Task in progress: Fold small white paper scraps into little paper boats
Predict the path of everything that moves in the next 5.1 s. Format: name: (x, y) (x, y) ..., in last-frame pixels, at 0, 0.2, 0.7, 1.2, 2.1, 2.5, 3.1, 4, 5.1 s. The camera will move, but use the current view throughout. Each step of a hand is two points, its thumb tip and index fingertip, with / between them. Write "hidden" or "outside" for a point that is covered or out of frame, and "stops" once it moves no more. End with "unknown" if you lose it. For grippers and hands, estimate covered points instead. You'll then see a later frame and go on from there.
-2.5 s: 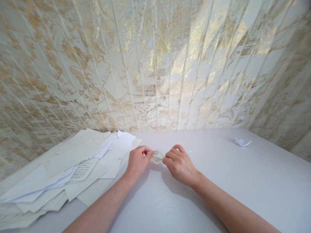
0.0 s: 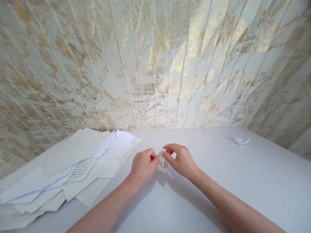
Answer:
small paper boat with handwriting: (163, 162) (164, 163) (163, 166) (161, 159) (159, 162) (160, 161) (160, 158) (182, 152) (223, 145)
left hand: (154, 158)/(156, 163) (156, 158)/(158, 161) (154, 159)/(156, 164) (152, 156)/(153, 160) (154, 159)/(153, 163) (158, 160)/(154, 160) (160, 158)/(159, 155) (161, 159)/(156, 165) (160, 166)/(159, 171)
right hand: (166, 152)/(163, 152) (166, 153)/(164, 158) (168, 157)/(165, 161) (170, 156)/(167, 159) (167, 159)/(168, 165) (167, 157)/(168, 164) (167, 156)/(169, 163) (189, 147)/(188, 151) (225, 148)/(223, 148)

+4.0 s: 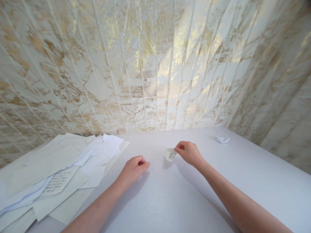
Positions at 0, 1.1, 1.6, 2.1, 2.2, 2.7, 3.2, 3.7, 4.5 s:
small paper boat with handwriting: (170, 155) (208, 145) (205, 143) stops
white paper scrap with handwriting: hidden hidden hidden hidden hidden (134, 163) (139, 160) (147, 168) (147, 170)
blank off-white paper scrap: hidden hidden hidden hidden hidden (109, 170) (129, 173) (108, 159) (108, 159)
left hand: (149, 163)/(144, 169) (149, 170)/(148, 176) (136, 160)/(137, 158) (69, 164)/(60, 160) (68, 164)/(69, 162) (128, 173)/(137, 163) (122, 170)/(132, 160) (127, 182)/(141, 160) (141, 169)/(143, 165)
right hand: (177, 149)/(176, 152) (209, 148)/(208, 148) (186, 146)/(186, 145) (160, 168)/(160, 169) (161, 169)/(160, 169) (159, 173)/(153, 161) (156, 167)/(152, 169) (160, 179)/(155, 185) (162, 169)/(158, 156)

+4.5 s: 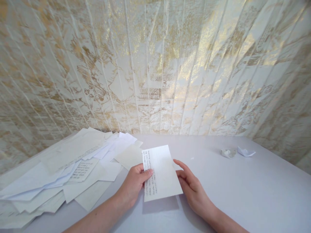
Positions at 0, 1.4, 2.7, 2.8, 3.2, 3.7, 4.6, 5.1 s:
white paper scrap with handwriting: (161, 172) (166, 168) (164, 174) (164, 174) (164, 174) (161, 185) (156, 175) (159, 182)
left hand: (156, 170)/(157, 167) (157, 170)/(154, 171) (155, 167)/(153, 171) (155, 167)/(153, 171) (155, 168)/(153, 172) (159, 176)/(160, 178) (151, 166)/(149, 172) (154, 170)/(152, 175)
right hand: (178, 175)/(174, 161) (173, 174)/(175, 180) (177, 172)/(181, 177) (178, 171)/(180, 176) (178, 170)/(182, 176) (173, 177)/(177, 174) (175, 171)/(177, 176) (170, 178)/(175, 188)

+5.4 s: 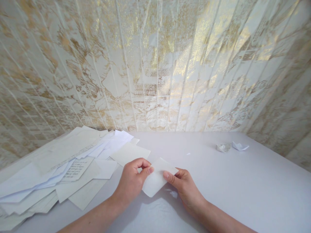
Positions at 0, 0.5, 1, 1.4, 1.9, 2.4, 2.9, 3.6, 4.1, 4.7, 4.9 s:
white paper scrap with handwriting: (157, 177) (156, 171) (155, 171) (155, 169) (152, 165) (158, 173) (156, 178) (156, 164) (161, 162) (158, 170) (155, 166)
left hand: (153, 166)/(151, 173) (152, 163)/(147, 171) (151, 163)/(146, 170) (150, 162)/(145, 168) (147, 158)/(142, 165) (154, 165)/(149, 173) (152, 168)/(149, 175) (165, 175)/(166, 169) (150, 161)/(147, 170) (150, 165)/(147, 154) (149, 162)/(144, 152)
right hand: (165, 172)/(160, 179) (165, 173)/(170, 181) (161, 176)/(167, 183) (158, 182)/(166, 188) (159, 187)/(162, 190) (159, 178)/(162, 180) (166, 172)/(169, 163) (162, 173)/(163, 174) (165, 172)/(170, 178) (167, 172)/(168, 172) (169, 177)/(168, 163)

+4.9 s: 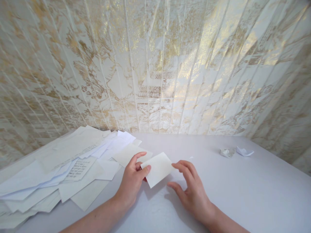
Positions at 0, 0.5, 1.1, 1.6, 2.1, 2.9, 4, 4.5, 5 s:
white paper scrap with handwriting: (157, 169) (162, 179) (164, 177) stops
left hand: (152, 165)/(147, 154) (155, 195)/(159, 187) (154, 187)/(156, 193) (154, 190)/(155, 192) (158, 193)/(157, 194) (157, 193)/(155, 191) (156, 184)/(155, 190) stops
right hand: (172, 181)/(171, 166) (173, 190)/(165, 195) (172, 186)/(171, 191) (173, 187)/(171, 191) (173, 189)/(171, 192) (172, 187)/(171, 192) (169, 183)/(171, 188) (175, 179)/(172, 184) (168, 184)/(171, 185)

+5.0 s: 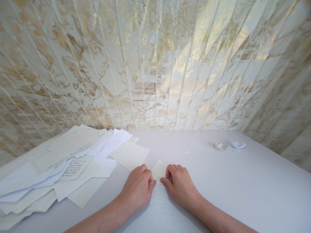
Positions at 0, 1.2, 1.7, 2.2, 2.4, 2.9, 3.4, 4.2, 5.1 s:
white paper scrap with handwriting: (159, 171) (163, 182) (162, 182) (162, 187) (162, 185) (163, 188) (164, 188) (163, 189) (155, 188)
left hand: (152, 180)/(150, 186) (157, 184)/(153, 195) (158, 185)/(156, 174) (158, 189)/(157, 185) (161, 188)/(163, 175) (164, 186)/(165, 191) (163, 187)/(166, 193) (156, 189)/(164, 181) (151, 215)/(164, 196)
right hand: (165, 179)/(167, 179) (173, 185)/(170, 180) (172, 184)/(169, 173) (169, 186)/(169, 184) (171, 184)/(169, 183) (170, 180)/(173, 186) (170, 180)/(171, 184) (172, 181)/(172, 189) (175, 179)/(174, 187)

